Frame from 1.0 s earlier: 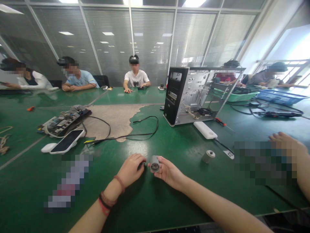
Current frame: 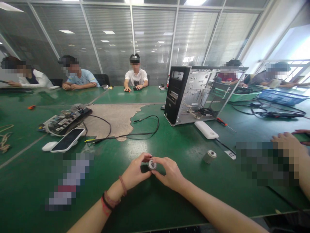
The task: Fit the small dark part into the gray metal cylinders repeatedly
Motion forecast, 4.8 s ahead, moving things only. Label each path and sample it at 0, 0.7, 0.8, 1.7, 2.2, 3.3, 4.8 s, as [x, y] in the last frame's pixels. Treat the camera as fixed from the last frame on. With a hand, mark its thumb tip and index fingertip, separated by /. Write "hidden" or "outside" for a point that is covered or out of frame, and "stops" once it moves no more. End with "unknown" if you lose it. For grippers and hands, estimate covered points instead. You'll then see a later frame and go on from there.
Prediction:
gray metal cylinder: [152, 165] [151, 167] [151, 167] [151, 166] [149, 163] [151, 169] [184, 136]
small dark metal part: [153, 164] hidden hidden hidden hidden hidden [159, 172]
left hand: [151, 172]/[154, 159] [150, 168]/[156, 159] [150, 169]/[156, 159] [153, 171]/[155, 162] [153, 170]/[153, 165] [153, 176]/[154, 171] [140, 163]/[145, 162]
right hand: [155, 172]/[152, 163] [161, 163]/[159, 154] [161, 162]/[159, 153] [162, 161]/[157, 157] [162, 162]/[157, 160] [155, 166]/[153, 165] [181, 142]/[181, 134]

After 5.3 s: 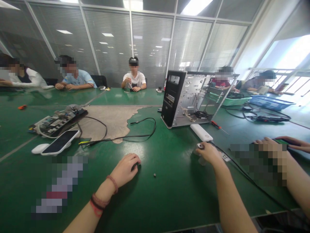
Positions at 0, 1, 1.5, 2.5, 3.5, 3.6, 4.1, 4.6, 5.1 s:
gray metal cylinder: [203, 160] [203, 160] [203, 160] [206, 160] [152, 164] [153, 163] [157, 161] [159, 158] [158, 156]
small dark metal part: [155, 175] [202, 140] [201, 144] hidden hidden hidden hidden hidden hidden
left hand: [136, 166]/[141, 166] [137, 164]/[141, 166] [136, 164]/[141, 164] [138, 166]/[142, 167] [143, 164]/[143, 160] [144, 165]/[144, 159] [144, 166]/[145, 168] [142, 166]/[146, 167] [141, 167]/[145, 168]
right hand: [197, 148]/[199, 146] [202, 140]/[201, 139] [203, 145]/[202, 145] [203, 159]/[207, 150] [153, 155]/[150, 157] [155, 155]/[150, 160] [157, 153]/[153, 163] [159, 152]/[155, 160] [159, 153]/[156, 157]

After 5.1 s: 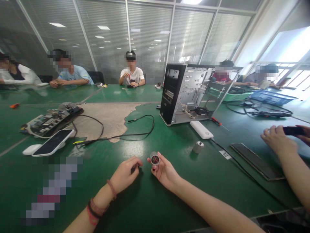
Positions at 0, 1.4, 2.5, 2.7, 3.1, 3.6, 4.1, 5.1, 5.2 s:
gray metal cylinder: [155, 159] [144, 172] [144, 172] [145, 173] [145, 173] [142, 175] [187, 152] [208, 162] [208, 162]
small dark metal part: hidden [145, 169] hidden hidden hidden hidden [153, 179] stops
left hand: [137, 168]/[142, 169] [140, 179]/[148, 171] [145, 179]/[148, 171] [145, 179]/[148, 171] [140, 179]/[146, 170] [134, 168]/[139, 167] [134, 167]/[138, 167] [137, 171]/[141, 170] [138, 171]/[141, 169]
right hand: [157, 152]/[153, 156] [149, 173]/[144, 169] [154, 175]/[152, 176] [155, 178]/[152, 180] [149, 178]/[145, 167] [143, 183]/[141, 171] [184, 156]/[187, 150] [167, 178]/[165, 172] [157, 181]/[155, 176]

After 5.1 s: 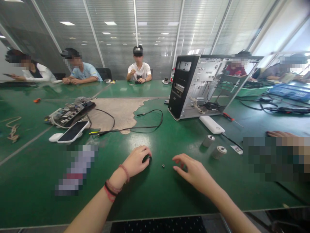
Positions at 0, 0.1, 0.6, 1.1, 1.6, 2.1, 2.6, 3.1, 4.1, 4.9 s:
gray metal cylinder: [209, 140] [209, 140] [209, 140] [209, 140] [209, 140] [193, 134] [155, 154] [156, 154] [154, 156] [162, 153]
small dark metal part: [163, 166] [163, 166] [215, 141] [222, 148] hidden hidden hidden hidden hidden hidden
left hand: [149, 158]/[152, 157] [149, 158]/[153, 157] [150, 158]/[155, 156] [150, 158]/[155, 158] [150, 158]/[155, 158] [149, 158]/[154, 157] [155, 160]/[157, 151] [157, 159]/[158, 152] [156, 152]/[151, 153] [152, 148]/[151, 151]
right hand: [178, 165]/[175, 161] [168, 168]/[166, 164] [214, 144]/[213, 142] [224, 149]/[223, 148] [215, 136]/[218, 135] [191, 136]/[191, 134] [158, 159]/[158, 148] [159, 159]/[158, 151] [158, 156]/[154, 148] [162, 148]/[155, 150]

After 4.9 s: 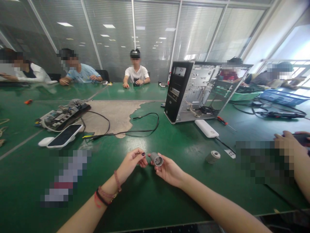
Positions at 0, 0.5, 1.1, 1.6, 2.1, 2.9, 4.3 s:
gray metal cylinder: [156, 159] [158, 158] [160, 156] [160, 156] [156, 159] [151, 163] [149, 162]
left hand: [146, 154]/[145, 157] [147, 155]/[146, 159] [148, 154]/[146, 156] [148, 155]/[146, 158] [148, 156]/[146, 157] [151, 171]/[153, 161] [150, 169]/[153, 153]
right hand: [157, 154]/[150, 156] [159, 152]/[152, 154] [161, 151]/[156, 155] [161, 150]/[157, 156] [160, 154]/[160, 154] [154, 170]/[149, 164] [157, 157]/[155, 157]

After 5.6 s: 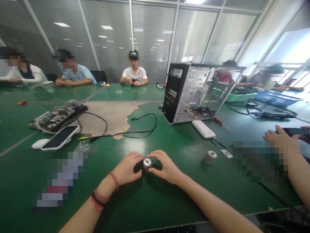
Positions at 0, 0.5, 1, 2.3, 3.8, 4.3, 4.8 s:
gray metal cylinder: [147, 164] [147, 164] [148, 165] [204, 144] stops
small dark metal part: hidden hidden hidden [154, 168] [204, 139] hidden hidden
left hand: [141, 170]/[146, 165] [139, 165]/[143, 164] stops
right hand: [150, 171]/[147, 158] [148, 171]/[144, 161] [150, 173]/[146, 161] [183, 141]/[184, 138] [206, 141]/[205, 140] [216, 150]/[217, 144] [207, 160]/[211, 154]

